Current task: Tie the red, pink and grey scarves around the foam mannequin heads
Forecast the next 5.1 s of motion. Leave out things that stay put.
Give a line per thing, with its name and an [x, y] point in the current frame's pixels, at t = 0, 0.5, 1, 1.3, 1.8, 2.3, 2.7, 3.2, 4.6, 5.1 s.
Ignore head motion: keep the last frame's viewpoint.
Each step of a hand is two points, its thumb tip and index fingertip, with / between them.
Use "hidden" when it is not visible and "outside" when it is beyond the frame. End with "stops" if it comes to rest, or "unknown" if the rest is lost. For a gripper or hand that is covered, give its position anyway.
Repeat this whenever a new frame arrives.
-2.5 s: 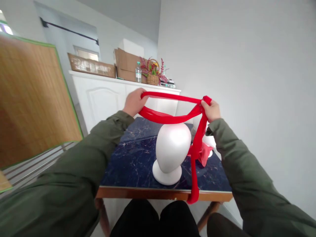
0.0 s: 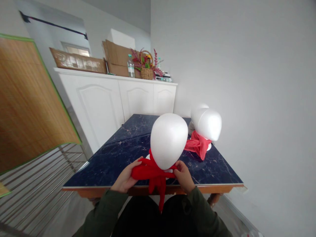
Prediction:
red scarf: [155, 174] [158, 177] [200, 175] [221, 174] [219, 176] [219, 176] [219, 176] [219, 176] [219, 176] [222, 175]
white foam mannequin head: [168, 140] [162, 141] [210, 144] [231, 145] [231, 148] [231, 148] [231, 148] [231, 148] [231, 148] [230, 144]
left hand: [143, 162]/[144, 157] [153, 168]/[152, 154] unknown
right hand: [174, 172]/[175, 168] [169, 167]/[169, 154] unknown

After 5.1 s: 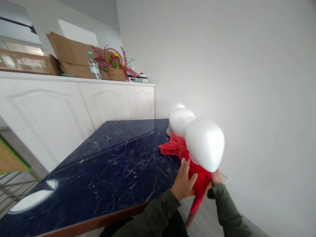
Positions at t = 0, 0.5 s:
red scarf: [200, 178] [172, 181]
white foam mannequin head: [204, 145] [194, 150]
left hand: [195, 176]/[189, 161] [176, 189]/[169, 165]
right hand: [209, 162]/[207, 159] [182, 178]/[181, 166]

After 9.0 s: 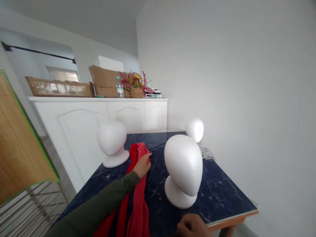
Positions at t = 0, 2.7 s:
grey scarf: [206, 153] [200, 161]
white foam mannequin head: [195, 130] [200, 138]
right hand: [180, 223]/[180, 228] [202, 161]/[201, 162]

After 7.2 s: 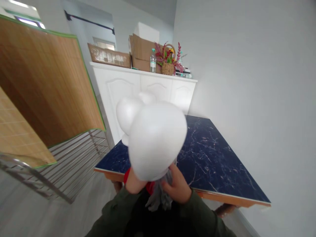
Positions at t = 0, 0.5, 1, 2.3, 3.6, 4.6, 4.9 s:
white foam mannequin head: [157, 140] [105, 140] [104, 140] [104, 140] [104, 140] [105, 140] [107, 147]
left hand: [151, 163]/[147, 152] [119, 162]/[109, 154] [133, 192]/[112, 181] [196, 184]/[198, 176] [196, 184]/[198, 176] [116, 168]/[111, 159] [121, 182]/[115, 168]
right hand: [165, 181]/[165, 159] [134, 179]/[130, 160] [201, 177]/[200, 172] [197, 183]/[194, 179] [197, 183]/[194, 179] [122, 171]/[125, 147] [128, 182]/[131, 151]

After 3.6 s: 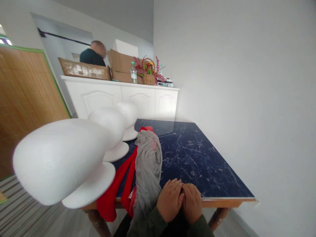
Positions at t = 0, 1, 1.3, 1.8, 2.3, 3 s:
white foam mannequin head: [63, 160] [65, 160] [63, 167] [190, 134] [191, 140] [191, 140]
left hand: [182, 193]/[184, 184] [85, 193]/[80, 182] [88, 209]/[83, 193] [185, 167]/[179, 145] [168, 182]/[169, 174] [138, 201]/[140, 185]
right hand: [184, 192]/[180, 189] [89, 195]/[94, 164] [93, 208]/[97, 168] [186, 156]/[189, 146] [191, 170]/[195, 163] [156, 174]/[152, 175]

